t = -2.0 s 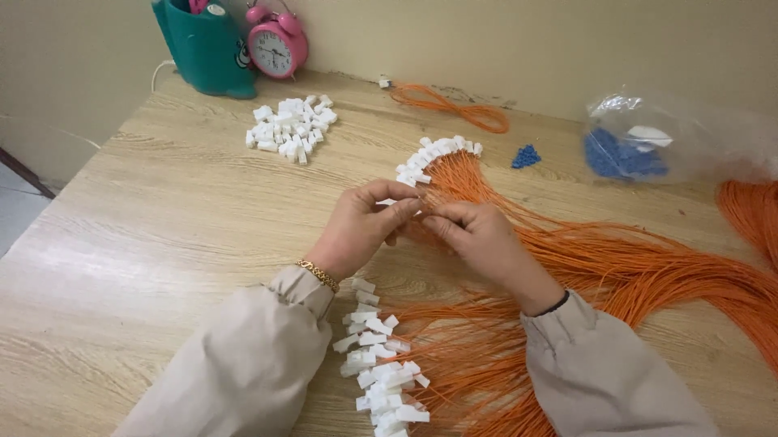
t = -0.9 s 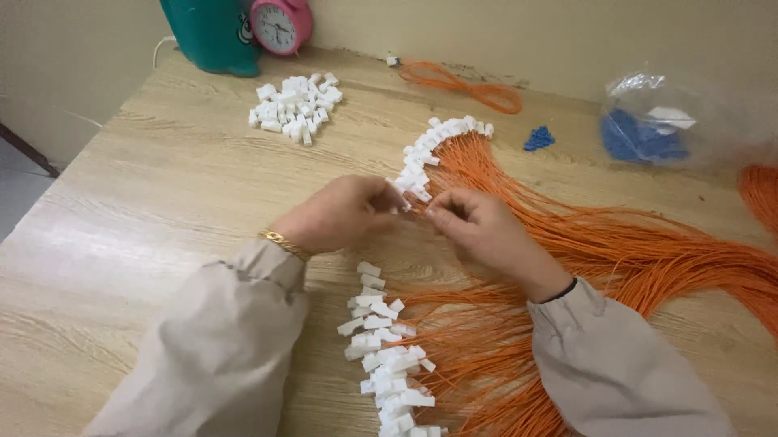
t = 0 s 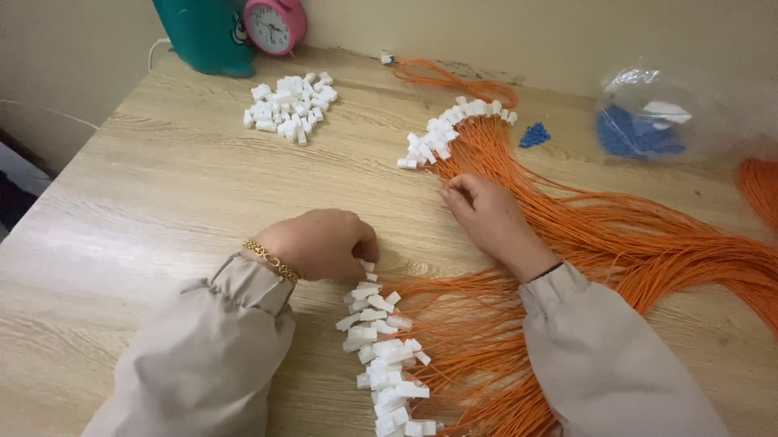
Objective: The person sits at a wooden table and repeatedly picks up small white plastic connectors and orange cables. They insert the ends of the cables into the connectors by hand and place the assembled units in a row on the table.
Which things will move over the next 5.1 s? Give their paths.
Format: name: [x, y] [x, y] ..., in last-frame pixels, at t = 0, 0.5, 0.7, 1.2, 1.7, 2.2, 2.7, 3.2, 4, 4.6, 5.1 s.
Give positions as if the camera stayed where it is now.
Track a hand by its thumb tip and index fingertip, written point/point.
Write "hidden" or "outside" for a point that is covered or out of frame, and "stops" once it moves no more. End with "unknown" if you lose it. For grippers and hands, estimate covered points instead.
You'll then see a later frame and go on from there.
white connector with orange cables: [366, 265] [380, 230] [403, 190] [409, 195] [414, 196] [420, 195] hidden hidden [405, 183] [410, 189] [414, 192]
thin orange cable: [441, 186] [427, 191] [429, 195] [425, 196] [429, 193] [428, 191] [429, 182] hidden hidden hidden hidden
thin orange cable: hidden hidden hidden hidden hidden hidden hidden [413, 281] [433, 183] [430, 191] [430, 191]
left hand: [357, 274]/[367, 261] [374, 232]/[387, 223] [401, 198]/[408, 188] [403, 195]/[410, 185] [409, 196]/[413, 184] [417, 195]/[419, 186] [414, 200]/[414, 189] [414, 199]/[416, 189] [399, 181]/[406, 176] [408, 179]/[419, 175] [413, 183]/[417, 180]
right hand: [447, 195]/[446, 196] [435, 194]/[429, 199] [436, 198]/[432, 195] [434, 199]/[435, 201] [432, 199]/[429, 203] [433, 198]/[430, 201] [435, 184]/[431, 185] [416, 284]/[419, 282] [445, 186]/[436, 193] [440, 195]/[434, 197] [438, 195]/[435, 201]

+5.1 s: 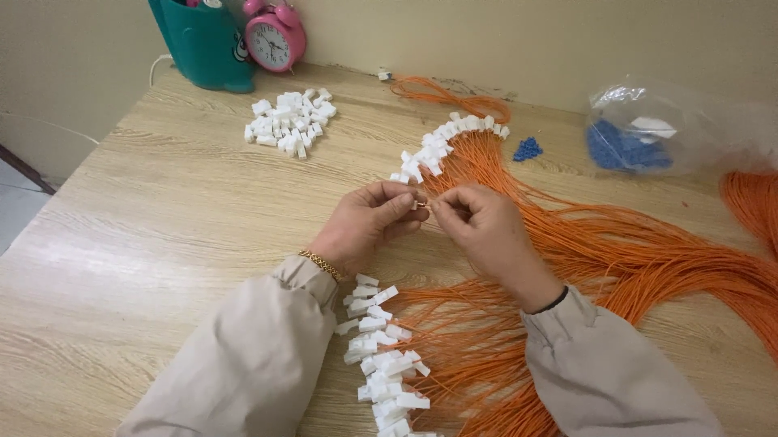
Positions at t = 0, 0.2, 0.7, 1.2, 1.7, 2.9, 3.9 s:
white connector with orange cables: [413, 205] [417, 206] [418, 204] [419, 202] [420, 206] [407, 224] [413, 226]
thin orange cable: [428, 204] [427, 204] [428, 204] [430, 202] [429, 205] [437, 229] [439, 238]
left hand: [411, 196]/[415, 193] [414, 198]/[419, 194] [421, 206]/[421, 201] [415, 199]/[421, 189] [414, 200]/[421, 189] [412, 204]/[411, 212] [412, 226]/[418, 218]
right hand: [436, 207]/[433, 213] [432, 209]/[432, 214] [429, 207]/[428, 212] [432, 204]/[428, 206] [433, 207]/[430, 207] [521, 251]/[515, 246] [674, 368]/[659, 354]

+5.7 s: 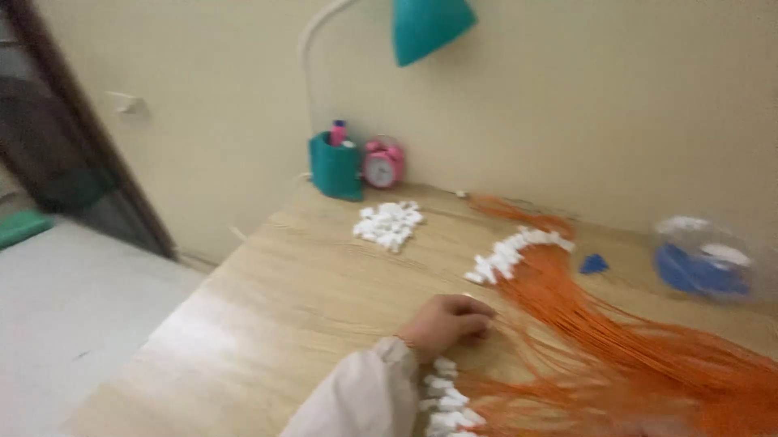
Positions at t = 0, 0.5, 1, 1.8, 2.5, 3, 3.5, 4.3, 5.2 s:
left hand: [486, 320]/[492, 313] [494, 328]/[492, 315] [507, 318]/[504, 315] [488, 310]/[497, 304] stops
right hand: [619, 394]/[599, 400] [527, 322]/[524, 329] [511, 319]/[509, 325] [522, 317]/[518, 318] [524, 319]/[522, 323] [521, 321]/[524, 320] [530, 324]/[528, 322] [523, 323]/[522, 320] [521, 321]/[520, 326]

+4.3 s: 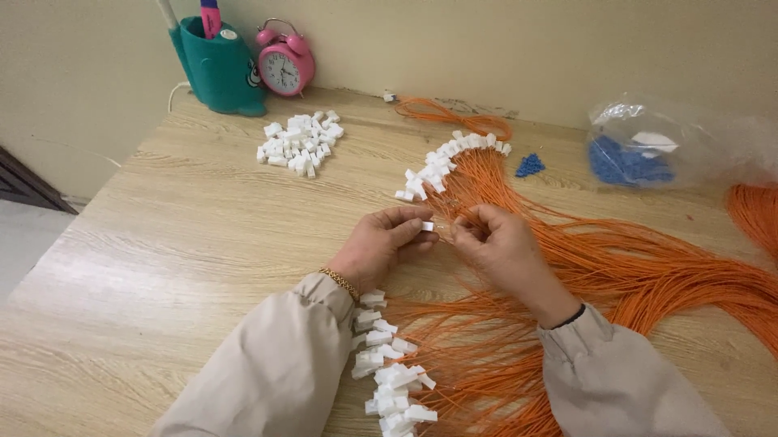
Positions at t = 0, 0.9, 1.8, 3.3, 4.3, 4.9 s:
white connector with orange cables: hidden hidden hidden [381, 308] [411, 229] [413, 233]
small bunch of orange cables: [450, 226] [447, 228] [445, 225] [436, 239] stops
left hand: [420, 223]/[428, 214] [422, 226]/[430, 218] [423, 228]/[429, 220] [385, 304]/[382, 295] [406, 229]/[412, 214] [413, 239]/[418, 219]
right hand: [454, 233]/[454, 230] [452, 232]/[452, 236] [444, 231]/[443, 232] [438, 253]/[430, 249] [438, 240]/[438, 238] [435, 243]/[436, 243]

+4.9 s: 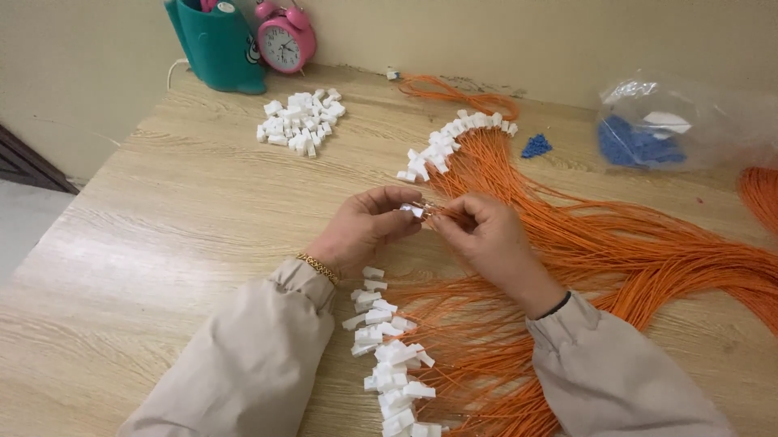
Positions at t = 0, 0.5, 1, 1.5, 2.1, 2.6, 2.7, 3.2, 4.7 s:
small bunch of orange cables: [439, 211] [439, 212] [438, 213] [438, 209] [454, 192] [436, 243] [435, 247] [427, 245] [446, 204]
left hand: [414, 217]/[419, 196] [417, 219]/[421, 200] [421, 218]/[427, 200] [421, 213]/[430, 194] [429, 308]/[417, 276] [419, 279]/[412, 272] [426, 282]/[414, 278] [407, 294]/[396, 302] [425, 214]/[425, 195]
right hand: [436, 220]/[438, 221] [441, 220]/[439, 217] [438, 222]/[437, 223] [436, 217]/[438, 220] [463, 193]/[453, 197] [441, 267]/[426, 262] [441, 277]/[427, 270] [432, 263]/[442, 265] [456, 205]/[451, 211]

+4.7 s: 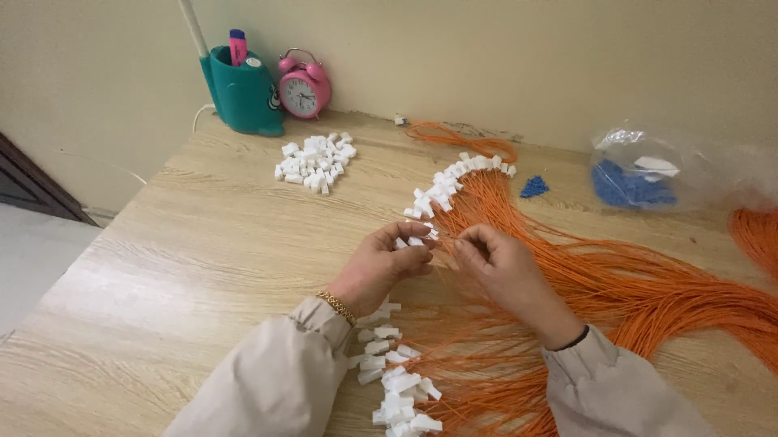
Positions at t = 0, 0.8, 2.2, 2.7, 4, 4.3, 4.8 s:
white connector with orange cables: [415, 242] [422, 251] [428, 243] [429, 244] [430, 243] [427, 241] [435, 247]
left hand: [430, 251]/[430, 233] [421, 238]/[425, 230] [421, 244]/[418, 231] [423, 243]/[419, 231] [423, 243]/[420, 231] [421, 241]/[418, 230] [428, 248]/[425, 237]
right hand: [459, 244]/[454, 248] [452, 245]/[451, 247] [453, 252]/[453, 266] [452, 247]/[453, 256] [456, 246]/[458, 262] [456, 246]/[459, 262] [452, 246]/[452, 260]

